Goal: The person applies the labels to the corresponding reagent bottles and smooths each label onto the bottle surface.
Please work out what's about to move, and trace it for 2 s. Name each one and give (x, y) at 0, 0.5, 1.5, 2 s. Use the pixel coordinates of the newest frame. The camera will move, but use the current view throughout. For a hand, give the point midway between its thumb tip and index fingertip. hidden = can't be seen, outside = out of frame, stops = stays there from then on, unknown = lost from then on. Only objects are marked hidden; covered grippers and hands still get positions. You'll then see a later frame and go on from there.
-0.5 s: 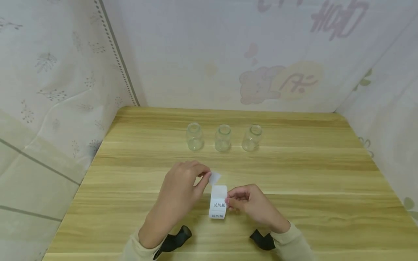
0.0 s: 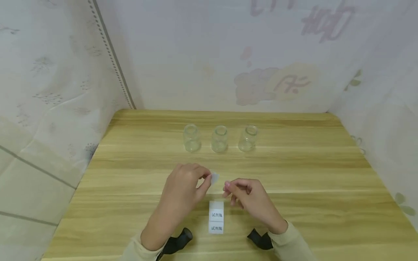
white printed label: (214, 178) (218, 174) (219, 168) (217, 166)
left hand: (205, 180) (217, 184) (205, 168) (204, 168)
right hand: (220, 190) (220, 178) (220, 173) (218, 168)

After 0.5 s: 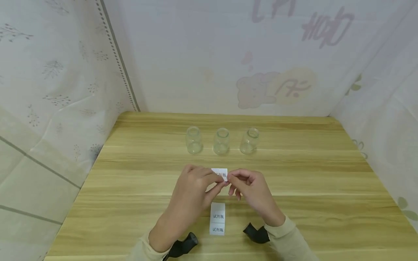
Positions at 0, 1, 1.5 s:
left hand: (218, 184) (207, 168) (205, 168)
right hand: (221, 179) (222, 173) (220, 169)

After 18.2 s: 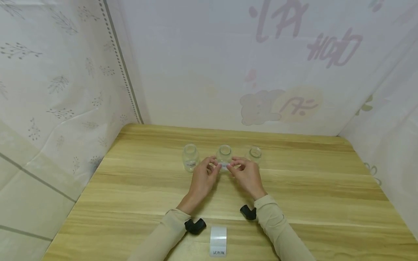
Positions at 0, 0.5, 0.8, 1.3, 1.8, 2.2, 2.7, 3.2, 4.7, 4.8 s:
left hand: (214, 167) (214, 166) (215, 166) (213, 165) (212, 167) (213, 170) (214, 170) (210, 171) (213, 212) (214, 221)
right hand: (223, 167) (223, 167) (225, 167) (226, 167) (227, 168) (226, 168) (226, 168) (229, 168) (232, 190) (232, 194)

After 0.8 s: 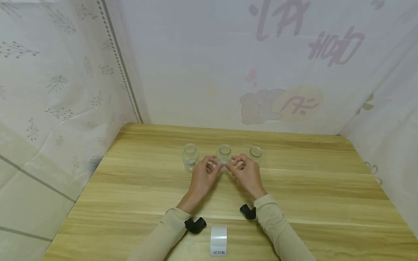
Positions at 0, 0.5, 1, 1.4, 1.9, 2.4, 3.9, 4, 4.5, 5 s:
white label backing strip: (219, 241) (219, 241) (219, 241) (219, 241) (219, 241) (219, 241) (219, 241) (219, 240) (229, 194) (241, 202)
white printed label: (219, 252) (219, 252) (219, 252) (219, 252) (219, 252) (219, 252) (219, 252) (219, 251) (226, 236) (235, 216)
left hand: (215, 166) (213, 164) (212, 166) (213, 169) (214, 169) (210, 171) (213, 212) (214, 221) (220, 192) (227, 197)
right hand: (225, 166) (226, 167) (227, 168) (226, 168) (226, 168) (229, 167) (232, 190) (232, 194) (233, 199) (243, 205)

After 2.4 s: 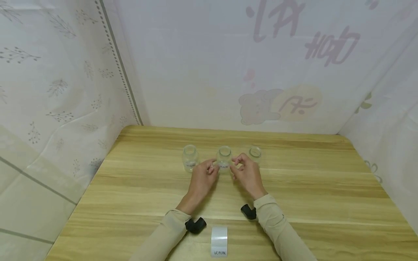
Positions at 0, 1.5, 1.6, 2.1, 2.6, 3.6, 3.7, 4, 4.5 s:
white label backing strip: (219, 241) (219, 241) (220, 240) (228, 195) (239, 203) (245, 205) (244, 205) (244, 203) (242, 195)
white printed label: (219, 252) (219, 252) (220, 251) (226, 237) (234, 217) (241, 212) stops
left hand: (210, 171) (213, 212) (214, 221) (219, 192) (226, 196) (229, 205) (228, 205) (228, 208) (229, 209)
right hand: (228, 168) (231, 190) (231, 194) (232, 198) (242, 204) (243, 204) (244, 204) (243, 205) (242, 201)

